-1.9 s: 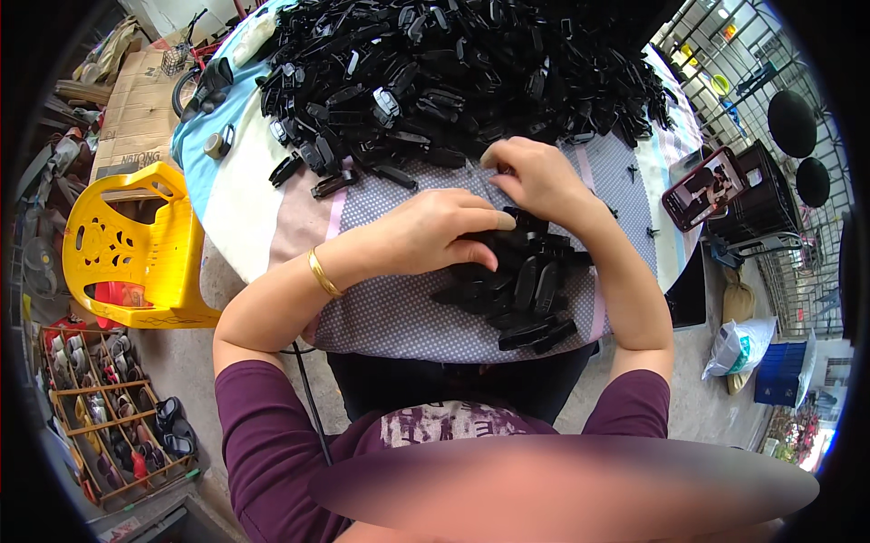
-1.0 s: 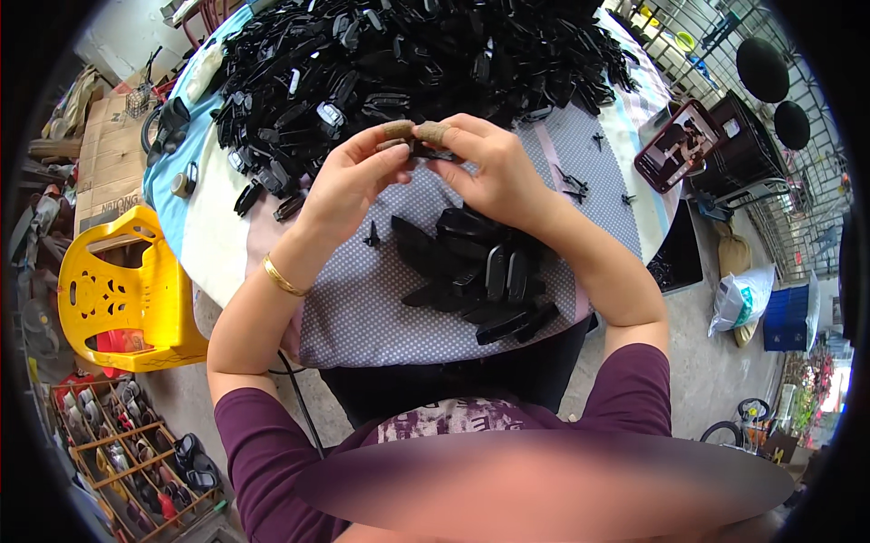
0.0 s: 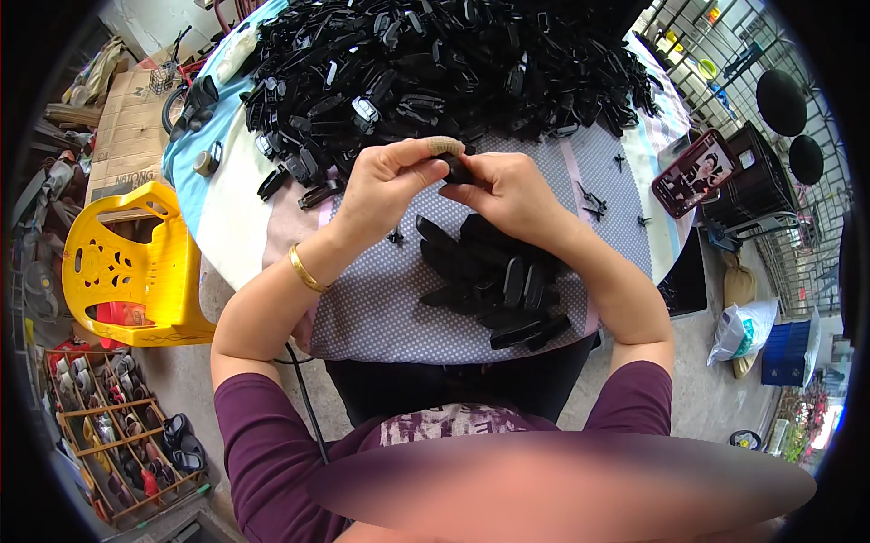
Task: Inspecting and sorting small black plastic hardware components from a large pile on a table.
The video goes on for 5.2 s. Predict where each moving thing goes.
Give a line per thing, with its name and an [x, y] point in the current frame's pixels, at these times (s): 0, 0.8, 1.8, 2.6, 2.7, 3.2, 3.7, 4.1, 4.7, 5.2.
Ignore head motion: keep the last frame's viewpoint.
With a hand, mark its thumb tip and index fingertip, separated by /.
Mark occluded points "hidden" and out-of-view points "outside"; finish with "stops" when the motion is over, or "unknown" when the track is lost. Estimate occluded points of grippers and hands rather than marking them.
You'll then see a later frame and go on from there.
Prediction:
black plastic clip half: hidden [466, 132] [461, 135] [464, 145] [450, 150] hidden hidden hidden hidden hidden
black plastic clip half: hidden [558, 133] [476, 141] [474, 156] [468, 150] hidden hidden hidden hidden hidden
black plastic clip half: hidden hidden hidden hidden hidden hidden [543, 121] [522, 110] [494, 124] [492, 135]
left hand: [440, 168]/[454, 146] [454, 164]/[467, 148] [461, 141]/[462, 115] [468, 152]/[475, 118] [472, 161]/[473, 113] [498, 220]/[521, 182] [468, 150]/[479, 134] [458, 163]/[470, 147] [470, 131]/[473, 109] [476, 126]/[485, 105]
right hand: [443, 193]/[454, 175] [567, 139]/[567, 129] [483, 153]/[485, 135] [464, 178]/[465, 155] [484, 168]/[475, 141] [545, 117]/[531, 93] [547, 126]/[542, 112] [509, 126]/[513, 92] [494, 138]/[493, 108] [481, 146]/[491, 127]

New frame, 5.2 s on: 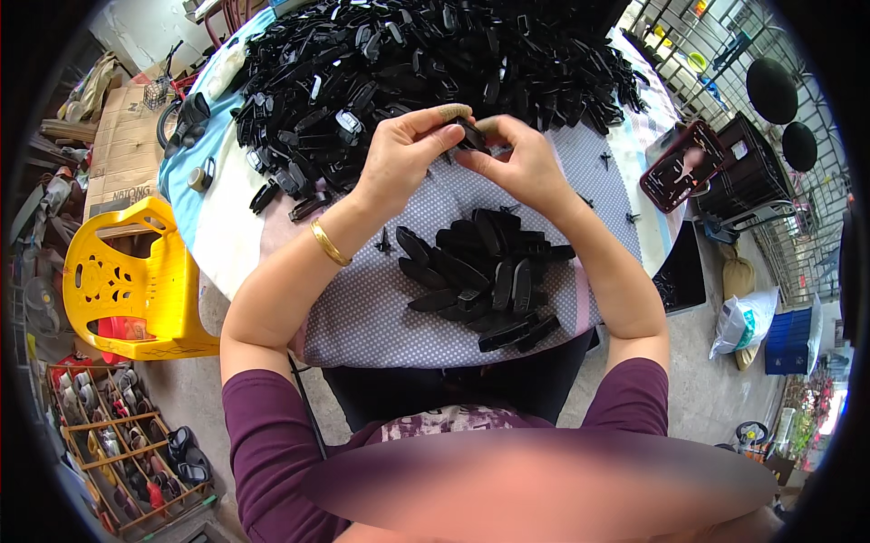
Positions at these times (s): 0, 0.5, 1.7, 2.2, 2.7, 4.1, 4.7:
black plastic clip half: [459, 130] [467, 168] hidden hidden hidden hidden hidden
black plastic clip half: hidden hidden [459, 146] [458, 133] [456, 123] hidden hidden
black plastic clip half: hidden hidden [538, 105] [470, 131] [477, 134] hidden hidden
left hand: [458, 132]/[466, 111] [470, 165]/[480, 135] [464, 148]/[454, 133] [456, 134]/[456, 113] [454, 132]/[457, 105] [514, 139]/[515, 133] [456, 119]/[460, 107]
right hand: [464, 152]/[474, 132] [497, 137]/[490, 131] [549, 117]/[535, 102] [476, 145]/[475, 117] [472, 149]/[471, 120] [584, 124]/[591, 121] [488, 133]/[486, 105]

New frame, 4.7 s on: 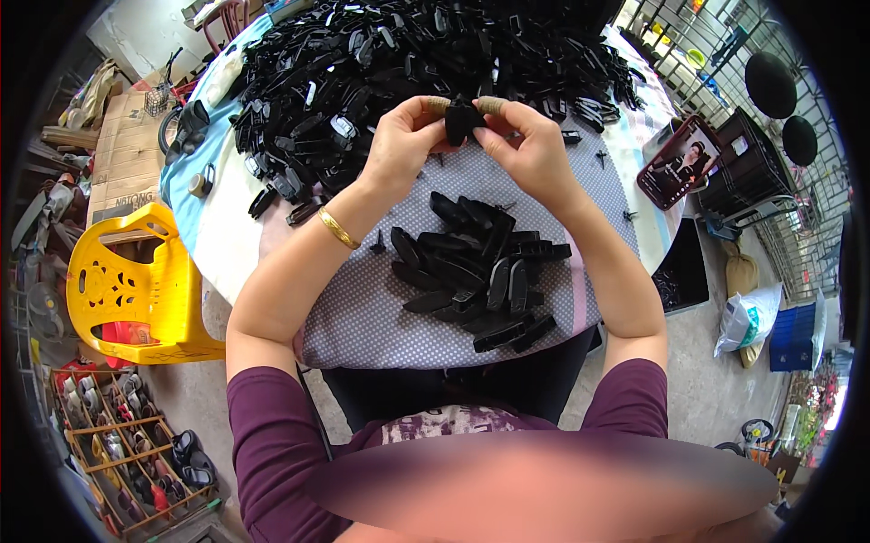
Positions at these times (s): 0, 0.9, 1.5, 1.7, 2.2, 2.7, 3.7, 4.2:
black plastic clip half: [472, 117] [470, 136] hidden hidden hidden hidden hidden hidden
black plastic clip half: hidden hidden hidden hidden hidden [449, 117] [456, 130] [458, 135]
black plastic clip half: hidden hidden hidden hidden [554, 112] [508, 112] [475, 143] [470, 146]
left hand: [448, 121]/[451, 109] [456, 122]/[468, 103] [504, 253]/[535, 210] [517, 190]/[528, 170] [510, 156]/[525, 146] [454, 130]/[446, 117] [455, 130]/[462, 109] [454, 134]/[467, 113]
right hand: [479, 133]/[476, 106] [459, 152]/[461, 132] [588, 116]/[592, 102] [574, 123]/[582, 113] [542, 135]/[567, 124] [501, 124]/[503, 106] [462, 149]/[467, 125] [450, 160]/[457, 150]

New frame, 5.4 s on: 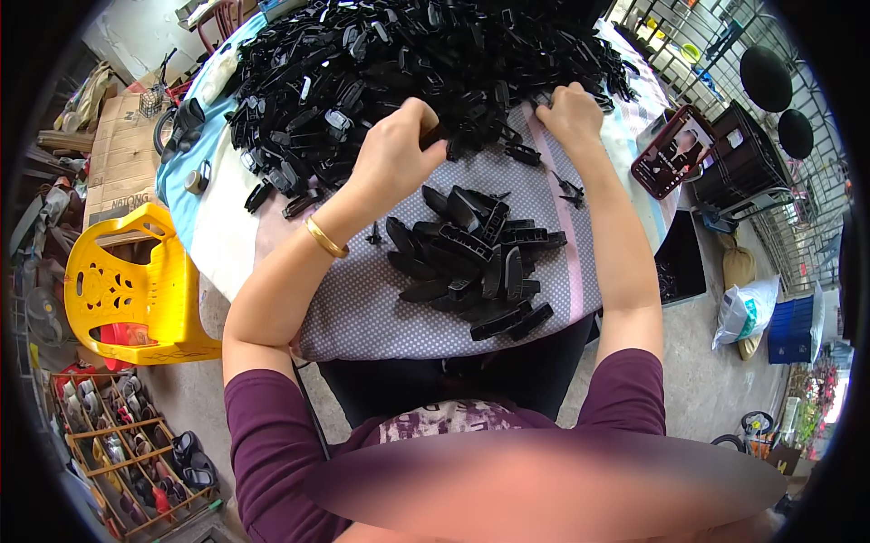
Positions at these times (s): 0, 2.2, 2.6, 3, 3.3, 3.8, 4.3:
black plastic clip half: hidden [516, 151] [493, 142] [453, 129] [450, 124] [457, 136] hidden
left hand: [436, 151]/[431, 124] [479, 179]/[483, 157] [460, 155]/[485, 127] [449, 129]/[437, 92] [445, 128]/[435, 85] [442, 130]/[449, 92] [498, 251]/[531, 215]
right hand: [544, 103]/[558, 100] [523, 159]/[533, 143] [473, 122]/[461, 121] [464, 138]/[459, 107] [462, 146]/[456, 119] [444, 163]/[449, 149] [586, 99]/[602, 80]

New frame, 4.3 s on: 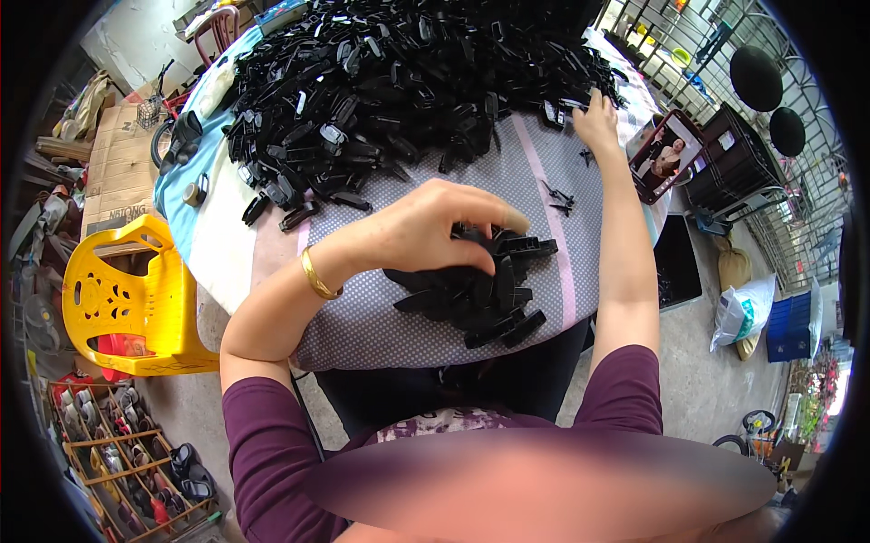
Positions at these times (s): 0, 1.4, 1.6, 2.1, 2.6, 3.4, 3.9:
left hand: [489, 260]/[520, 224] [447, 157]/[448, 128] [447, 150]/[446, 123] [437, 139]/[442, 110] [436, 139]/[440, 113] [433, 140]/[450, 122] [442, 140]/[447, 108]
right hand: [575, 107]/[590, 88] [463, 164]/[447, 106] [460, 140]/[459, 110] [472, 117]/[462, 108] [454, 129]/[446, 124] [439, 159]/[445, 138] [431, 160]/[419, 140]

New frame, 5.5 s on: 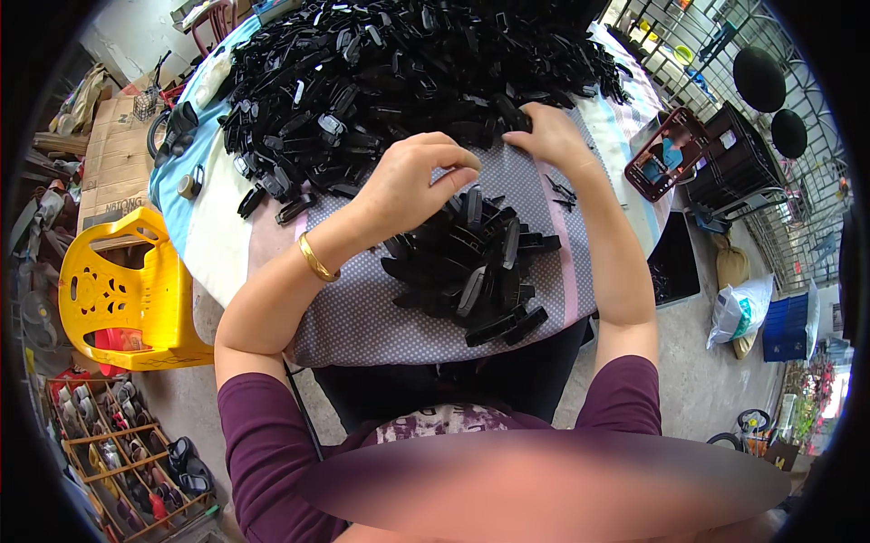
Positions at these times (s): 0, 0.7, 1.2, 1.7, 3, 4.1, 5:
black plastic clip half: [514, 115] [464, 128] [451, 122] [446, 119] [459, 147] hidden hidden
left hand: [470, 178]/[473, 169] [445, 146]/[458, 113] [440, 131]/[440, 102] [436, 122]/[441, 99] [471, 155]/[469, 141] [496, 227]/[509, 190] [435, 124]/[457, 121]
right hand: [512, 134]/[523, 111] [470, 120]/[455, 133] [465, 118]/[450, 118] [455, 129]/[458, 117] [449, 198]/[441, 76] [548, 130]/[549, 117] [518, 62]/[529, 53]

